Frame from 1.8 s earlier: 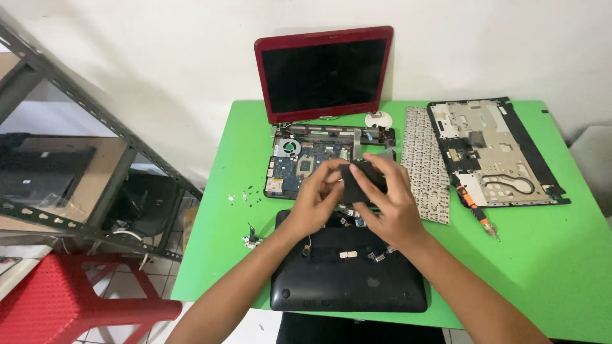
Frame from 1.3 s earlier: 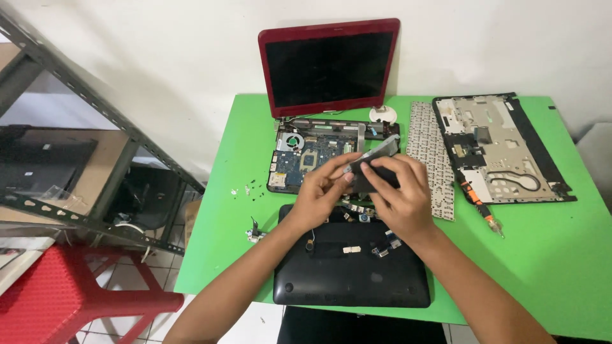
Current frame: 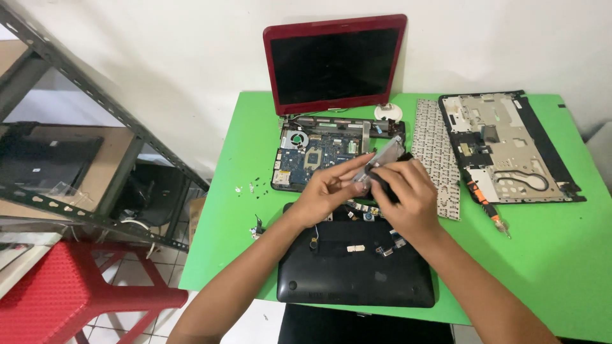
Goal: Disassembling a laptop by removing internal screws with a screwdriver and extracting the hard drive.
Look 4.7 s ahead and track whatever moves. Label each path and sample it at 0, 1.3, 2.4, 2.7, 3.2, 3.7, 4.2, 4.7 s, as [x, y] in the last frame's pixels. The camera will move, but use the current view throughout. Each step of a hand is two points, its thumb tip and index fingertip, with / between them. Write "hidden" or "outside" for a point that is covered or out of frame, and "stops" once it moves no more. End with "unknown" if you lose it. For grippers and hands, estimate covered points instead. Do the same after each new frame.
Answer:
silver and black hard drive caddy: [381, 164] [383, 173] [373, 180] [382, 190] [369, 168] [364, 181] [367, 186] [357, 174]
black cleaning cloth: [385, 184] [413, 170] [389, 184] [403, 173] [395, 175] [397, 176] [393, 182] [382, 187]
left hand: [367, 186]/[374, 153] [365, 180]/[376, 154] [364, 191]/[377, 163] [367, 193]/[381, 165] [353, 184]/[361, 157] [355, 186]/[365, 160] [357, 188]/[371, 163] [347, 180]/[361, 155]
right hand: [372, 175]/[374, 172] [402, 156]/[406, 154] [375, 173]/[380, 172] [396, 161]/[398, 161] [381, 165]/[387, 167] [387, 164]/[388, 163] [382, 170]/[383, 168] [371, 178]/[374, 175]

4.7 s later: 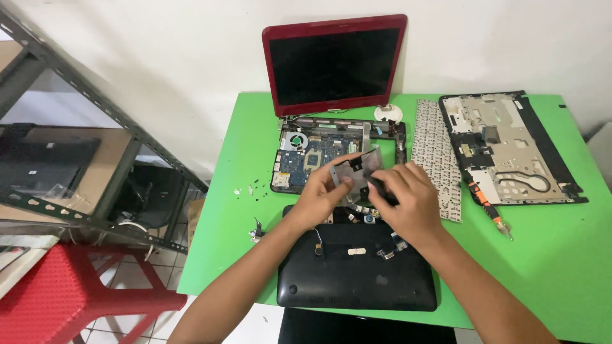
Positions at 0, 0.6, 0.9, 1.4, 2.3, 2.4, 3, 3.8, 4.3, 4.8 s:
silver and black hard drive caddy: [358, 177] [348, 169] [362, 185] [353, 168] [367, 192] [370, 194] [363, 179] [363, 180] [370, 185] [369, 184]
black cleaning cloth: [382, 190] [387, 189] [396, 184] [394, 183] [397, 183] [399, 183] [378, 198] [394, 187] [401, 179] [404, 175]
left hand: [348, 182]/[361, 158] [344, 172]/[348, 178] [360, 184]/[363, 191] [348, 171]/[352, 179] [363, 196]/[370, 198] [363, 197]/[372, 198] [357, 184]/[367, 191] [354, 183]/[369, 184] [359, 183]/[375, 179] [353, 176]/[369, 170]
right hand: [371, 181]/[375, 178] [374, 180]/[381, 179] [382, 172]/[385, 171] [380, 173]/[383, 172] [385, 172]/[387, 171] [386, 172]/[389, 170] [368, 185]/[370, 184] [378, 173]/[384, 172] [390, 167]/[395, 169] [393, 165]/[397, 163]

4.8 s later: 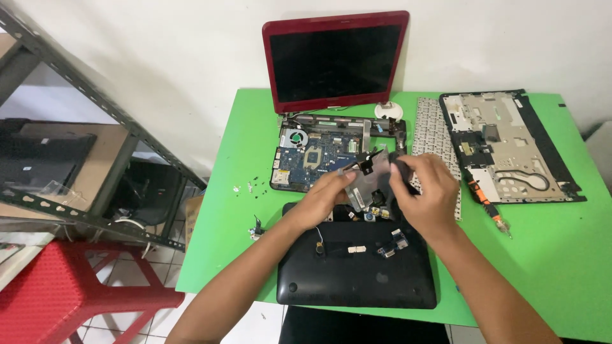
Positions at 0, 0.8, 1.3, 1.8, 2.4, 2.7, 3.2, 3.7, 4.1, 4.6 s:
silver and black hard drive caddy: [370, 183] [353, 161] [372, 155] [354, 144] [375, 173] [380, 173] stops
black cleaning cloth: [405, 174] [367, 183] [389, 199] [401, 178] [392, 181] [392, 183] [388, 187] [390, 185] [382, 188] [414, 171]
left hand: [354, 175]/[370, 168] [341, 157]/[363, 161] [349, 165]/[343, 139] [335, 158]/[323, 131] [366, 176]/[370, 155] [363, 178]/[369, 160] [362, 175]/[369, 162] [362, 178]/[372, 160] [361, 177]/[370, 160] [359, 174]/[365, 155]
right hand: [395, 164]/[398, 162] [347, 197]/[362, 171] [386, 180]/[385, 176] [385, 169]/[396, 152] [381, 166]/[383, 157] [382, 168]/[382, 162] [378, 171]/[382, 173] [380, 173]/[383, 173] [373, 179]/[376, 178] [408, 156]/[409, 156]

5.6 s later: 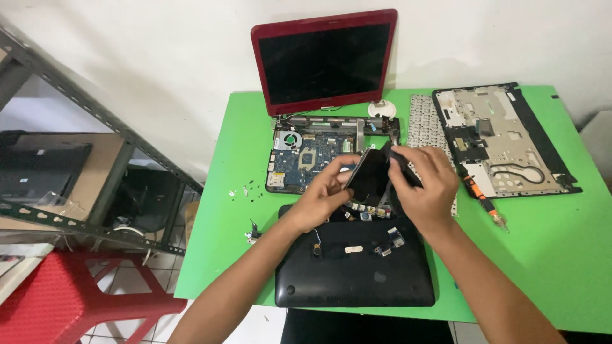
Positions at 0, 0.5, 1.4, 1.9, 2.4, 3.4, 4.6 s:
silver and black hard drive caddy: [371, 177] [364, 171] [369, 164] [369, 165] [350, 161] [352, 167] [358, 175]
black cleaning cloth: [404, 169] [385, 180] [372, 198] [371, 187] [364, 187] [382, 187] [388, 187]
left hand: [352, 194]/[363, 159] [349, 194]/[358, 155] [355, 187]/[369, 158] [349, 190]/[367, 160] [343, 177]/[349, 151] [342, 180]/[348, 189] [352, 179]/[350, 198]
right hand: [396, 155]/[394, 148] [373, 169]/[376, 155] [354, 185]/[352, 183] [368, 181]/[364, 178] [361, 182]/[358, 181] [372, 170]/[372, 166] [377, 170]/[377, 169]

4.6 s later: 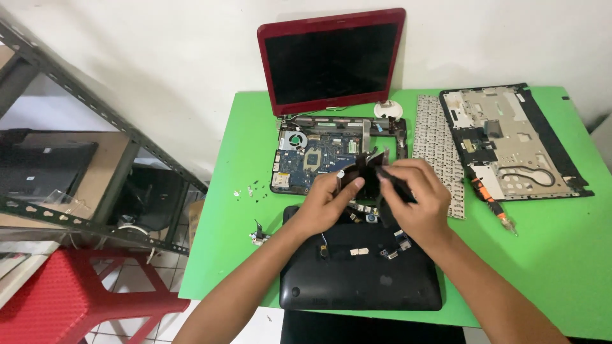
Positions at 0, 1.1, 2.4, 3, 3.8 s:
silver and black hard drive caddy: [364, 178] [364, 185] [367, 177] [358, 162] [356, 158]
black cleaning cloth: [395, 191] [393, 185] [358, 203] [362, 190] [373, 196]
left hand: [358, 182]/[356, 201] [361, 188]/[369, 172] [343, 168]/[355, 178] [332, 155]/[355, 144] [341, 166]/[353, 158]
right hand: [384, 174]/[384, 173] [383, 172]/[382, 169] [346, 205]/[345, 207] [362, 189]/[360, 187] [368, 189]/[363, 188]

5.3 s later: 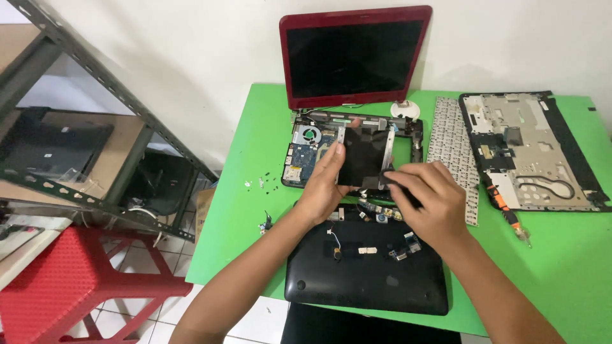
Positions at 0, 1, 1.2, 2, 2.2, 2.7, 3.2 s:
silver and black hard drive caddy: [364, 158] [375, 166] [380, 176] [386, 173] [383, 178] [387, 171] [388, 172]
black cleaning cloth: [398, 188] [378, 197] [412, 180] [381, 201] [412, 183] [385, 198] [386, 200]
left hand: [342, 143]/[353, 129] [367, 155]/[374, 141] [373, 164]/[390, 146] [375, 167]/[396, 153] [371, 174]/[391, 163] [370, 173]/[390, 168] [374, 175]/[382, 189]
right hand: [393, 182]/[389, 174] [375, 191]/[372, 189] [404, 170]/[401, 165] [371, 192]/[368, 191] [401, 174]/[400, 169] [376, 190]/[375, 184] [376, 191]/[377, 184]

